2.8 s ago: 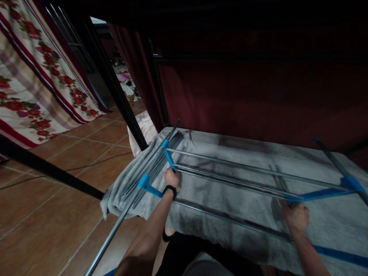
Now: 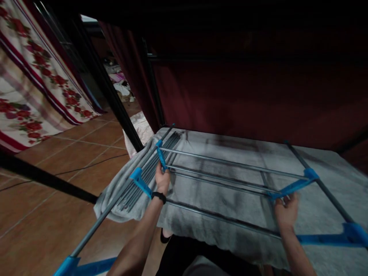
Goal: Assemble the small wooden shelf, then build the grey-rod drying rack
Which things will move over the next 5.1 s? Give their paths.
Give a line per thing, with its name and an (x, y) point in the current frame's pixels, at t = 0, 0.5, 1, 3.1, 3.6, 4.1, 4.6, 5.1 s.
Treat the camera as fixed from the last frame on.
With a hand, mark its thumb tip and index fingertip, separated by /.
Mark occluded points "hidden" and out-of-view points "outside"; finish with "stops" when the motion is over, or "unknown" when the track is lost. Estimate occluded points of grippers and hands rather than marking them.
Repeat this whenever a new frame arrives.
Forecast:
grey metal rod: hidden hidden hidden hidden (193, 134) (207, 156) (220, 176) (221, 183)
right hand: (276, 199)/(290, 191) (277, 197)/(283, 193) (247, 209)/(246, 202) unknown

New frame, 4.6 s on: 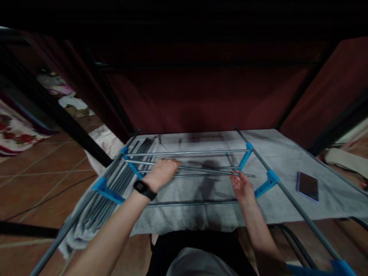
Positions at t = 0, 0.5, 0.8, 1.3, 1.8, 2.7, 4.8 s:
grey-rod rack frame with blue connectors: (190, 182) (190, 182) (190, 182) (190, 182) (190, 182) (194, 174) hidden
grey metal rod: (187, 168) (192, 174) (191, 174) (192, 173) (192, 172) (186, 167) (190, 163)
left hand: (175, 169)/(177, 169) (172, 174)/(174, 175) (169, 172)/(172, 174) (169, 171)/(171, 172) (170, 170)/(170, 172) (225, 164)/(229, 161) (243, 161)/(238, 160)
right hand: (238, 173)/(237, 172) (232, 179)/(233, 177) (230, 178)/(230, 176) (230, 175)/(230, 173) (230, 173)/(231, 171) (227, 163)/(228, 164) unknown

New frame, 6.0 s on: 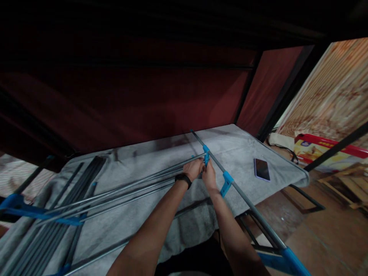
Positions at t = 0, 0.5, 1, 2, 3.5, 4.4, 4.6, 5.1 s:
grey metal rod: (144, 186) (136, 183) (136, 183) (124, 191) stops
left hand: (205, 165)/(205, 164) (205, 165)/(206, 164) (204, 165)/(205, 165) (175, 201)/(180, 192) (163, 188)/(170, 181) stops
right hand: (205, 167)/(203, 158) (205, 167)/(205, 160) (206, 167)/(204, 161) (203, 171)/(205, 169) (203, 174)/(202, 168) stops

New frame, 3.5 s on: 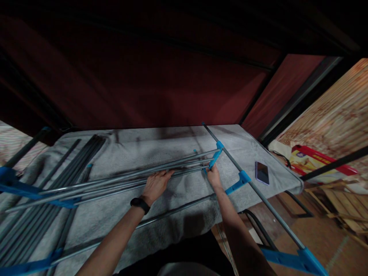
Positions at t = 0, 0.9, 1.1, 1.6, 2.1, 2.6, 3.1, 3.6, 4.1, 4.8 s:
grey-rod rack frame with blue connectors: (158, 184) (156, 185) (156, 185) (157, 185) (156, 185) (156, 185) (155, 185) (155, 186) (151, 189) (159, 191)
left hand: (167, 178)/(174, 172) (168, 178)/(174, 173) (168, 178)/(174, 173) (168, 178)/(174, 173) (168, 185)/(173, 178) (168, 184)/(176, 177) (167, 186)/(177, 178) (168, 185)/(177, 179) (171, 186)/(176, 180) (65, 212)/(63, 203)
right hand: (207, 170)/(207, 164) (206, 169)/(206, 165) (206, 170)/(206, 164) (206, 170)/(206, 165) (207, 174)/(205, 170) (206, 172)/(204, 168) (206, 172)/(204, 168) (207, 175)/(205, 171) (206, 175)/(204, 171) (208, 176)/(206, 173)

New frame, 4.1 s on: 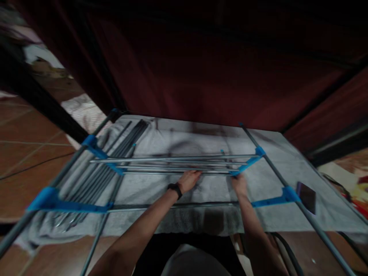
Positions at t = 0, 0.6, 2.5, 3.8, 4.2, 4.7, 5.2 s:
grey-rod rack frame with blue connectors: (178, 175) (185, 179) (190, 172) (189, 174) stops
grey metal rod: (170, 162) (170, 162) (170, 162) (189, 155) (189, 151) stops
left hand: (197, 178)/(202, 174) (119, 173)/(118, 166) (128, 164)/(130, 162) (122, 149)/(117, 143) (117, 143)/(116, 137) (116, 144)/(119, 139) (115, 146)/(120, 140)
right hand: (232, 177)/(230, 173) (234, 179)/(232, 176) (236, 173)/(237, 176) unknown

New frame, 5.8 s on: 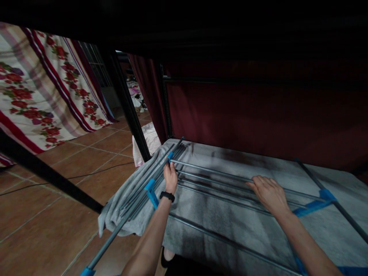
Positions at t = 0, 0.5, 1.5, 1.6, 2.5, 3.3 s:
grey-rod rack frame with blue connectors: (225, 201) (226, 201) (225, 200) (226, 200) (230, 200) (231, 192)
left hand: (172, 162)/(173, 159) (172, 162)/(173, 160) (172, 162)/(173, 160) (172, 162)/(173, 159) (175, 167)/(170, 161) (218, 173)/(219, 171)
right hand: (248, 184)/(255, 187) (247, 184)/(255, 187) (248, 184)/(255, 187) (249, 184)/(255, 188) (245, 180)/(252, 182) (298, 141)/(292, 146)

